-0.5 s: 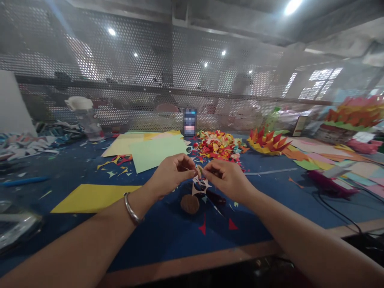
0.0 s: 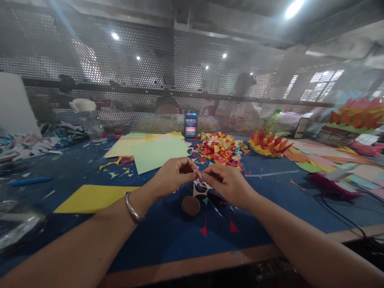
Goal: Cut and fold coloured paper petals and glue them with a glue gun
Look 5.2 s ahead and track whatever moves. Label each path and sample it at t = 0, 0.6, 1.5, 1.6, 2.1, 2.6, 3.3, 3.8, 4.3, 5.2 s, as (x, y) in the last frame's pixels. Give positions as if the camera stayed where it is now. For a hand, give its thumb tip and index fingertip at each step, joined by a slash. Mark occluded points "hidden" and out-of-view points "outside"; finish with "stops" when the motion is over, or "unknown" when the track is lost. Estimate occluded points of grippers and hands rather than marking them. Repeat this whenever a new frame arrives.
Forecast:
small tan paper petal: (199, 174) (198, 173) (189, 169) stops
pale paper offcut with holes: (201, 189) (201, 189) (201, 189) (201, 189) (210, 192) hidden hidden hidden hidden hidden
dark blue glue gun: hidden hidden (221, 180) (221, 180) (221, 180) (221, 180) (221, 180) (233, 182) (235, 178) hidden
left hand: (200, 177)/(197, 174) (197, 167)/(195, 156) (188, 171)/(190, 172) (194, 176)/(195, 177) (204, 197)/(204, 198) (199, 173)/(197, 176) (190, 162)/(194, 158) (191, 163)/(193, 162) (185, 158)/(188, 157) (175, 175)/(182, 176)
right hand: (203, 176)/(203, 182) (205, 176)/(206, 182) (219, 198)/(219, 198) (224, 199)/(223, 201) (228, 203)/(231, 208) (222, 193)/(219, 185) (231, 139)/(230, 142) (242, 186)/(245, 180) (248, 184)/(250, 178) (214, 190)/(219, 190)

